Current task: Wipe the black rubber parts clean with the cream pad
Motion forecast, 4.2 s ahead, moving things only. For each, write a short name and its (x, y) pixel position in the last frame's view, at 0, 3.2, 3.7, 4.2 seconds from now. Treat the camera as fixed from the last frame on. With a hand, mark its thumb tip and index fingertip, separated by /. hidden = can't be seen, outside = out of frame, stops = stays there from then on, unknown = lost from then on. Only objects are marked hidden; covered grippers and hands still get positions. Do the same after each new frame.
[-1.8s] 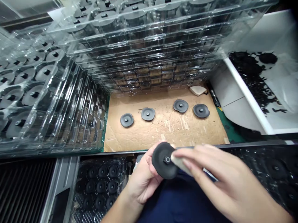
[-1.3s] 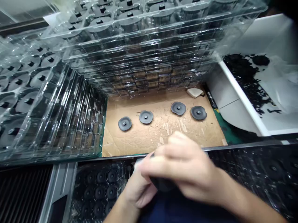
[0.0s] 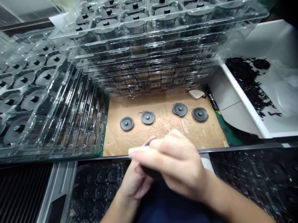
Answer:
black rubber disc: hidden (155, 157) (153, 148) (150, 144)
cream triangular pad: (136, 151) hidden (169, 142) (137, 141)
right hand: (159, 153)/(142, 151) (158, 166)/(143, 176) (172, 142)/(165, 136) (155, 152)/(141, 146)

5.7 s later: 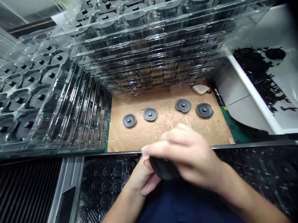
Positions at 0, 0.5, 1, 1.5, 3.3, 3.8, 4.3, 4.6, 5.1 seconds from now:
black rubber disc: (165, 166) (152, 153) (150, 155) (162, 157) outside outside stops
black rubber disc: hidden hidden hidden hidden outside outside (264, 67) (211, 144) (236, 181)
cream triangular pad: (145, 151) (161, 135) (162, 132) stops
left hand: (159, 160)/(169, 148) (135, 151)/(155, 140) (131, 158)/(148, 140) (170, 170)/(137, 139) outside outside unknown
right hand: (168, 148)/(153, 152) (164, 133)/(158, 129) (172, 142)/(165, 141) (180, 147)/(173, 145) unknown

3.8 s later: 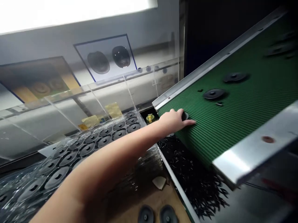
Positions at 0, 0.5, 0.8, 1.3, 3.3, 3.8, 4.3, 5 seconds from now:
black rubber disc: (184, 116) (169, 194) outside hidden (186, 142) outside outside outside
left hand: (195, 120)/(182, 110) outside/(188, 198) unknown

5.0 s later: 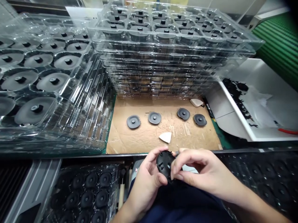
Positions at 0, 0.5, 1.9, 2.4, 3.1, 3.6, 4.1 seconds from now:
black rubber disc: (166, 166) (171, 160) (199, 157) (190, 155) (183, 163) (160, 148) (154, 139)
left hand: (166, 180)/(167, 148) (177, 181)/(163, 144) (209, 176)/(188, 142) (198, 175)/(178, 140) (178, 163)/(187, 153) (153, 147)/(157, 138) (151, 141)/(152, 133)
right hand: (173, 176)/(171, 175) (182, 168)/(181, 165) (213, 166)/(214, 174) (209, 163)/(207, 163) (181, 149)/(181, 162) (170, 135)/(166, 132) (169, 137)/(162, 132)

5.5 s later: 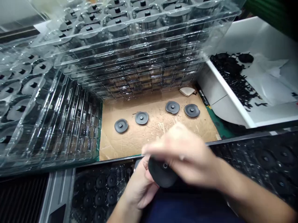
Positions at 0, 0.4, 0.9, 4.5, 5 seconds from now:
black rubber disc: (164, 169) (148, 150) (142, 145) hidden (139, 153)
cream triangular pad: (146, 151) (164, 139) (163, 128) (117, 153) (158, 140)
left hand: (157, 164)/(160, 142) (136, 154)/(144, 138) (130, 145)/(136, 131) unknown
right hand: (164, 147)/(150, 147) (168, 141)/(162, 134) (163, 130)/(159, 125) (140, 147)/(125, 151) (159, 141)/(153, 138)

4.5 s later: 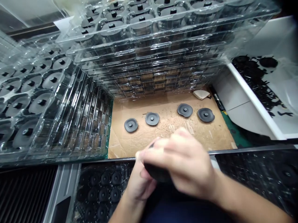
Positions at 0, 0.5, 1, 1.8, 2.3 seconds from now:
black rubber disc: hidden (156, 155) (159, 156) (163, 159) (157, 154)
cream triangular pad: (139, 155) (172, 142) (146, 145) (173, 136) (175, 140)
right hand: (164, 151)/(146, 153) (173, 144)/(167, 140) (164, 160)/(147, 154) (181, 136)/(169, 134) (175, 147)/(171, 137)

